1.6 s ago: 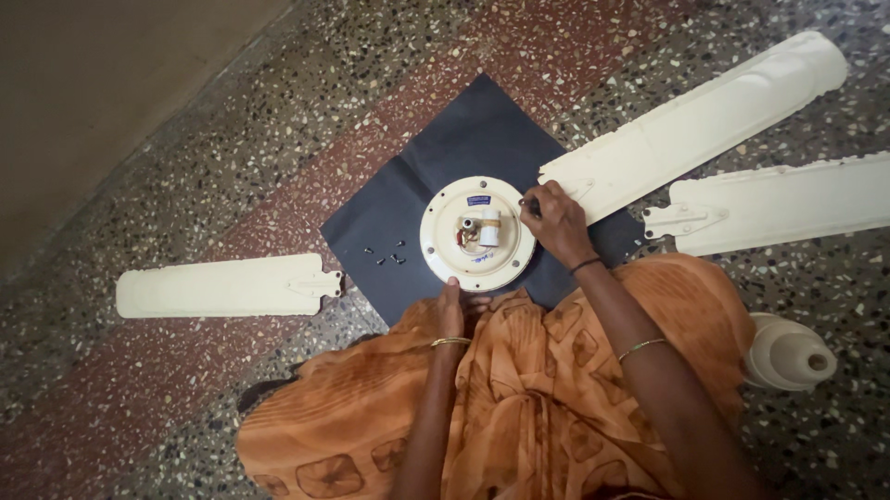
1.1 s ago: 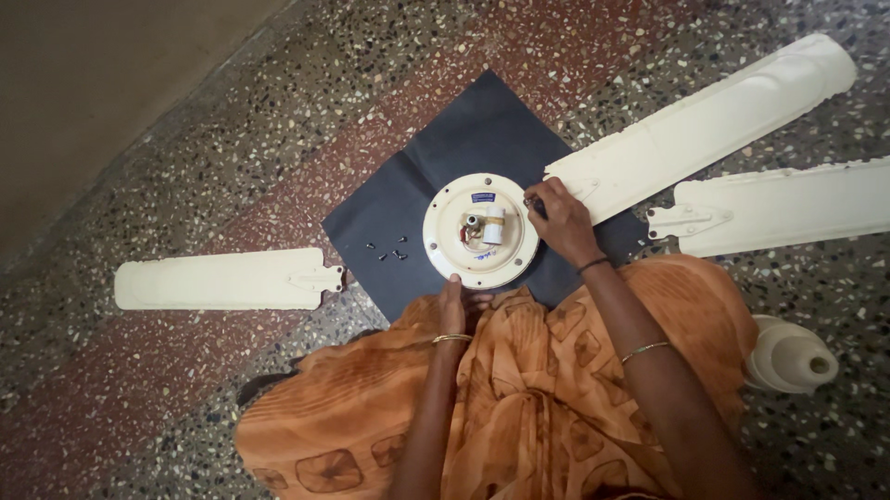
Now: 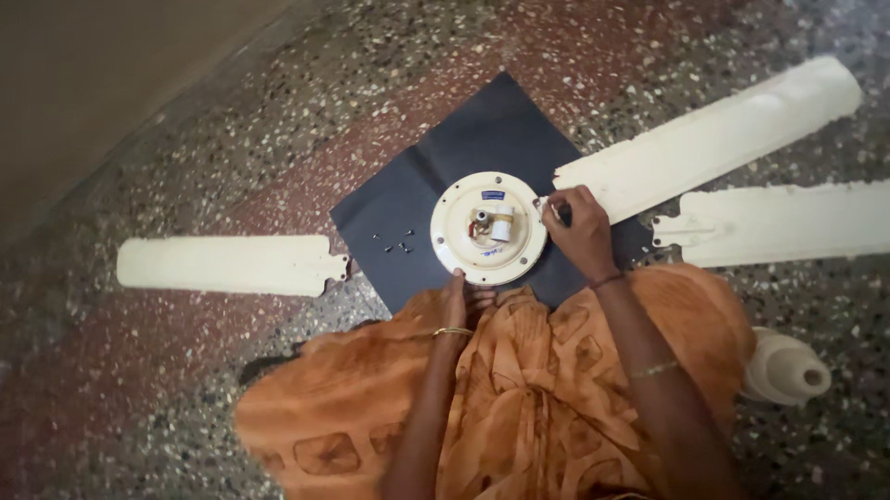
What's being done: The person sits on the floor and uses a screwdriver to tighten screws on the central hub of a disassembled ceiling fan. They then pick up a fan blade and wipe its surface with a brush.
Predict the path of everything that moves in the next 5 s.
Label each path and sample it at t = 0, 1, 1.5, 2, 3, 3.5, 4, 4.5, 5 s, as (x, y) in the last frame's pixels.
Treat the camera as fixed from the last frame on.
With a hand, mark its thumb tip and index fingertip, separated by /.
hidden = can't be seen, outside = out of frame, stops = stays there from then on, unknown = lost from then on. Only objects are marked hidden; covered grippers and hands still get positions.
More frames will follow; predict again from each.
black-handled screwdriver: (560, 211) (502, 280) (506, 280) (523, 271) (576, 256) (607, 230) (606, 211) (614, 219) (551, 235)
cream fan blade: (706, 143) (706, 143) (706, 143) (706, 143) (696, 135) (757, 141) (737, 104) (724, 92) (723, 90)
left hand: (457, 269)/(475, 278) (391, 264)/(409, 253) (372, 266)/(386, 249) (380, 265)/(392, 251) (417, 270)/(430, 263) (421, 268)/(431, 262) (423, 268)/(434, 261) (428, 263)/(438, 258) (461, 266)/(465, 267)
right hand: (546, 206)/(553, 201) (483, 279)/(487, 273) (488, 278)/(492, 271) (503, 267)/(507, 262) (588, 201)/(595, 193) (638, 179)/(647, 172) (625, 155)/(633, 150) (611, 149)/(613, 169) (545, 232)/(548, 224)

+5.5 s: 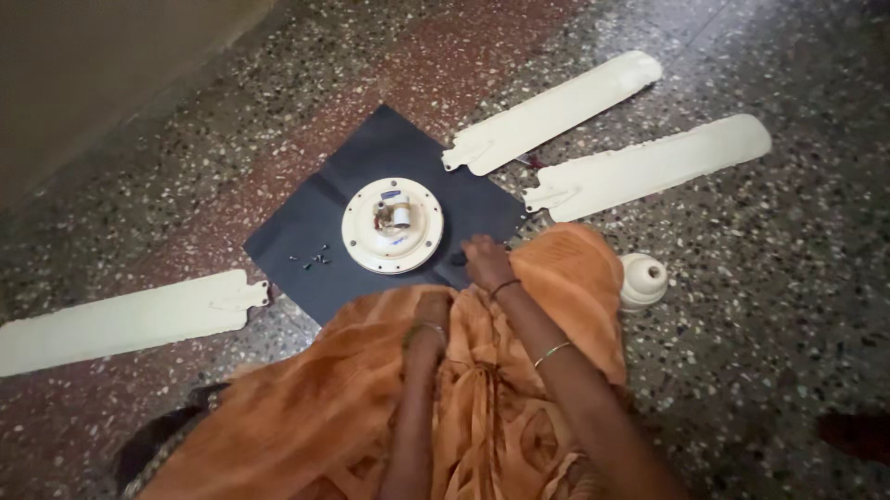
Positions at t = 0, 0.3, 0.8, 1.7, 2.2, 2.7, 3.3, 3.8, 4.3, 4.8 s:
black-handled screwdriver: (460, 257) (459, 264) (484, 267) hidden hidden hidden hidden hidden hidden hidden
cream fan blade: (651, 167) (651, 167) (651, 167) (651, 167) (674, 153) (578, 227) (587, 256) (599, 244) (561, 247) (532, 242)
red-handled paintbrush: (531, 162) (531, 162) (531, 162) (531, 162) (531, 162) (531, 162) (531, 162) (578, 162) (555, 135) (463, 248)
left hand: (456, 306)/(452, 297) (483, 316)/(481, 304) (461, 307)/(460, 292) (452, 302)/(454, 289) (448, 299)/(452, 283) (447, 267)/(464, 256) (456, 276)/(473, 283) (452, 271)/(471, 278) (424, 262)/(447, 263) (395, 270)/(410, 285)
right hand: (471, 260)/(464, 243) (476, 264)/(470, 254) (491, 259)/(489, 255) (542, 196)/(538, 181) (560, 197)/(544, 169) (482, 288)/(461, 269) (540, 165)/(538, 154) (581, 170)/(585, 164) (572, 129)/(573, 115) (476, 246)/(470, 226)

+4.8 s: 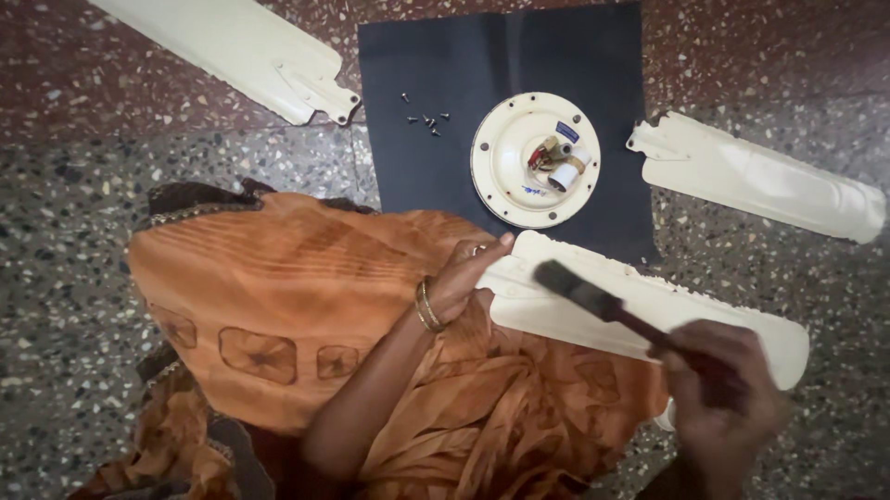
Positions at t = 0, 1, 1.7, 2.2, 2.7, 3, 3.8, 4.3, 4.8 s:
red-handled paintbrush: (637, 326) (551, 325) (627, 346) (625, 345) (632, 346) (587, 310) (633, 325) (649, 331) (697, 341)
left hand: (508, 239)/(509, 263) (495, 232)/(521, 254) (505, 241)/(520, 260) (496, 235)/(521, 259) (498, 236)/(522, 264) (502, 245)/(520, 263) (502, 250)/(522, 267) (507, 259)/(523, 271) (510, 262)/(524, 278)
right hand: (667, 355)/(685, 336) (534, 315)/(539, 298) (604, 313)/(612, 303) (595, 326)/(596, 309) (610, 336)/(606, 312) (574, 304)/(586, 280) (619, 307)/(632, 291) (631, 307)/(641, 291) (673, 318)/(684, 298)

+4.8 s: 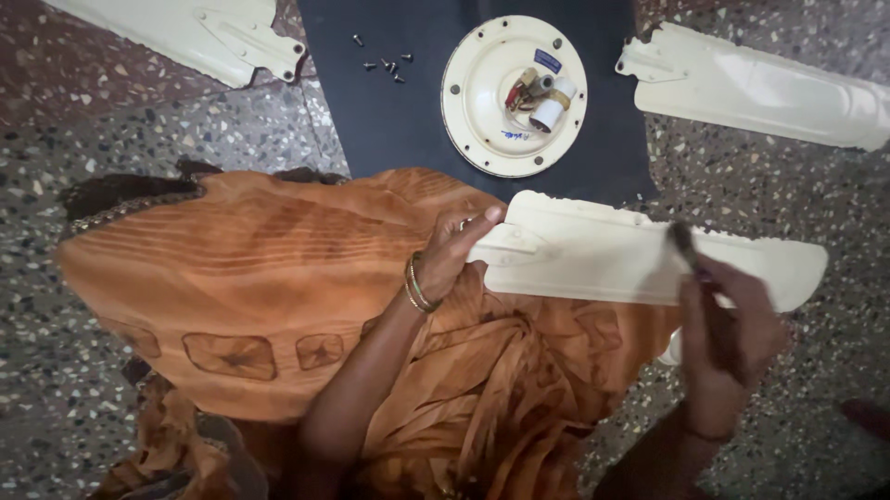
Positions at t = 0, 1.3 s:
cream fan blade: (651, 256) (665, 269)
red-handled paintbrush: (706, 299) outside
left hand: (492, 215)/(510, 230) (476, 222)/(482, 238)
right hand: (679, 270)/(692, 247) outside

